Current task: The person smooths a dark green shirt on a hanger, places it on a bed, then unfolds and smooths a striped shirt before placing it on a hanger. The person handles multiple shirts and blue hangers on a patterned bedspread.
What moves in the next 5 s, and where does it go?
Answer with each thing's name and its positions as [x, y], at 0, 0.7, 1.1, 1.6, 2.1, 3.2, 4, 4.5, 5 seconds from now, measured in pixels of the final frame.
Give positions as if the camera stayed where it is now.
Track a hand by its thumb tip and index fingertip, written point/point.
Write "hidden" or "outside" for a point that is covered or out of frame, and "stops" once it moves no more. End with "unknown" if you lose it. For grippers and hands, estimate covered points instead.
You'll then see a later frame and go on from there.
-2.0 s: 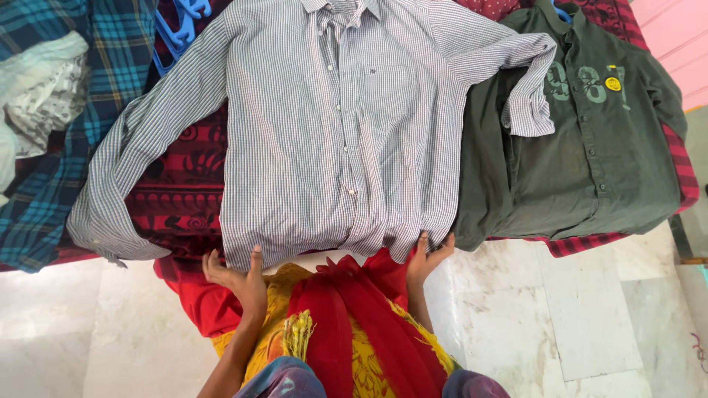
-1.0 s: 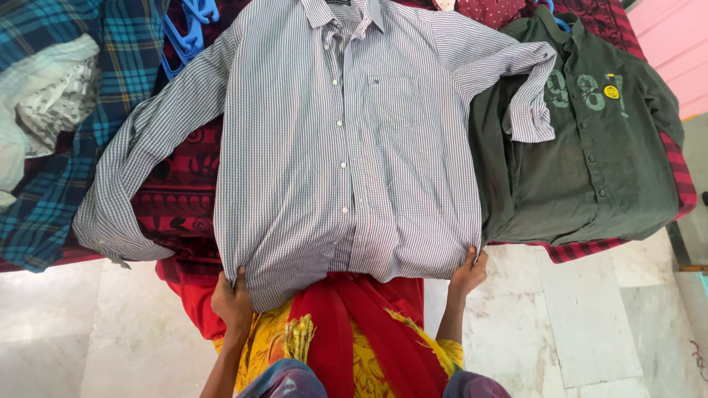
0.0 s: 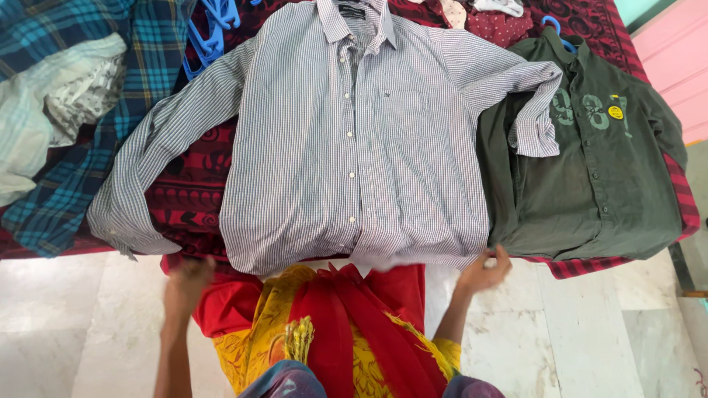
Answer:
striped button-up shirt: [353, 153] [354, 138] [359, 142] [358, 136] stops
left hand: [213, 262]/[209, 275] [86, 112]/[84, 113] [195, 77]/[196, 67] [355, 87]/[343, 63] [355, 78]/[342, 68] [357, 36]/[333, 20] [362, 34]/[339, 13] outside outside
right hand: [489, 250]/[500, 245] [321, 171]/[328, 143] [334, 168]/[344, 149] [333, 192]/[343, 166] [346, 178]/[348, 171] [363, 35]/[391, 24] [371, 33]/[384, 24] outside outside

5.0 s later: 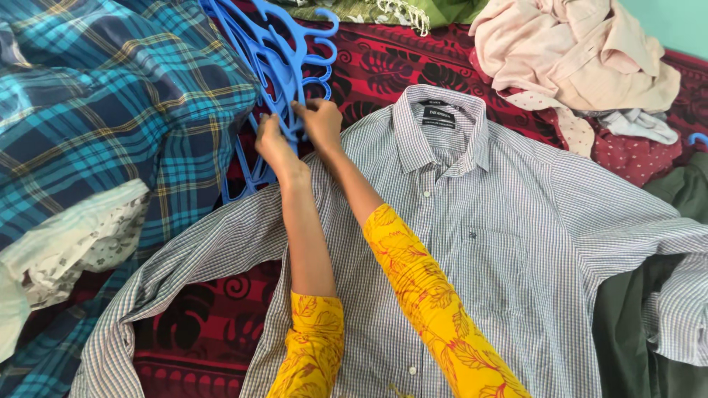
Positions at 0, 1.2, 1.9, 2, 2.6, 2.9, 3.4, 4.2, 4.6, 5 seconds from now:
striped button-up shirt: [426, 282] [426, 282] [426, 282] [426, 282] [426, 282] [426, 282] [426, 282] [415, 269] [406, 265] [402, 263]
blue plastic hanger: [285, 61] [368, 35] [453, 143] [465, 168] [428, 262] [425, 275] [451, 270] stops
left hand: [273, 116]/[279, 113] [361, 106]/[355, 94] [374, 118]/[374, 110] [388, 139]/[392, 142] [362, 285]/[364, 285] [351, 305]/[357, 310] [409, 176]/[405, 183] [392, 106]/[390, 98] [345, 98]/[345, 93] [349, 114]/[343, 107]
right hand: [296, 101]/[303, 104] [413, 116]/[407, 112] [555, 232]/[542, 223] [573, 258]/[560, 247] [515, 300]/[518, 283] [509, 301]/[512, 286] [488, 210]/[489, 203] [527, 148]/[531, 139] [538, 160]/[547, 155] [541, 171]/[554, 165]

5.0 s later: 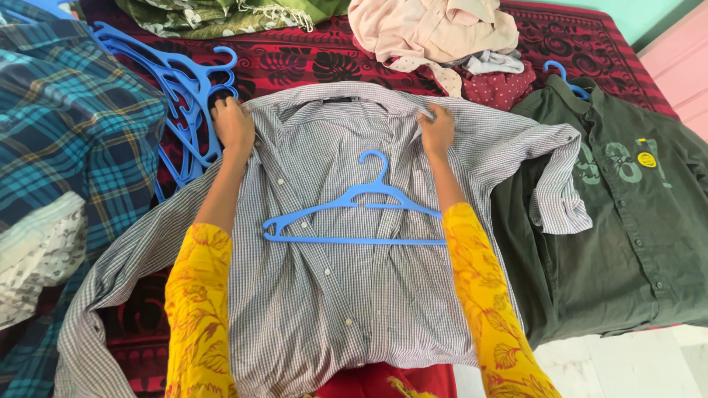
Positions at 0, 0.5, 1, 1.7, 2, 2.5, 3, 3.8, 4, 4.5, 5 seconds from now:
blue plastic hanger: [371, 213] [372, 213] [332, 208] [280, 90] [301, 88] [359, 100] [349, 104] [346, 106] [339, 109] [340, 104] [344, 101]
left hand: [246, 108]/[239, 103] [317, 250]/[328, 241] [300, 236]/[301, 234] [249, 120]/[249, 120] [275, 114]/[275, 113] [331, 124]/[331, 120] [287, 120]/[284, 112] [246, 76]/[253, 82] [274, 86]/[277, 89] [323, 136]/[315, 150] [300, 83]/[298, 82]
right hand: [423, 116]/[431, 108] [431, 256]/[427, 244] [407, 251]/[408, 244] [347, 127]/[343, 122] [367, 120]/[360, 114] [416, 131]/[410, 125] [363, 136]/[350, 126] [362, 134]/[352, 129] [354, 136]/[345, 128] [351, 133]/[341, 125] [380, 86]/[380, 81]

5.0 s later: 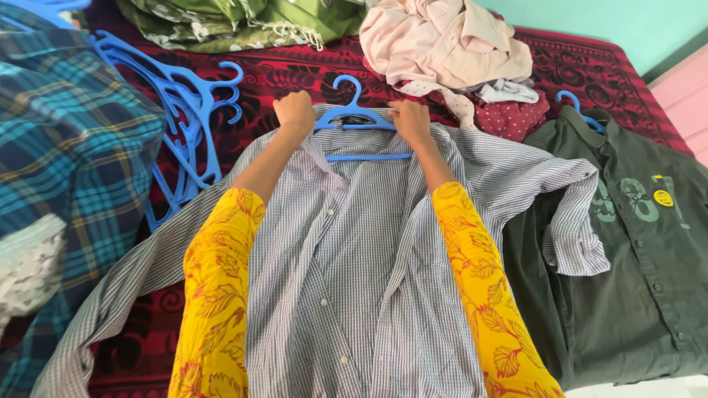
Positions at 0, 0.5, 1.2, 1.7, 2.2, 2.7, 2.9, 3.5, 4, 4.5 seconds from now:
striped button-up shirt: [354, 265] [359, 255] [354, 258] [352, 243] [350, 244] [358, 242] stops
blue plastic hanger: [352, 127] [352, 127] [348, 123] [346, 107] [345, 109] [352, 104] stops
left hand: [307, 107]/[305, 106] [291, 79]/[292, 78] [333, 157]/[329, 152] [283, 115]/[270, 105] [309, 118]/[297, 113] [333, 124]/[330, 120] [343, 130]/[340, 126] [350, 148]/[350, 131] [348, 143]/[350, 136] [357, 158]/[354, 140]
right hand: [390, 112]/[390, 106] [385, 83]/[386, 82] [354, 152]/[347, 144] [350, 134]/[346, 129] [354, 133]/[349, 125] [394, 121]/[397, 112] [374, 136]/[375, 120] [367, 147]/[362, 133] [372, 143]/[366, 135] [357, 165]/[364, 137]

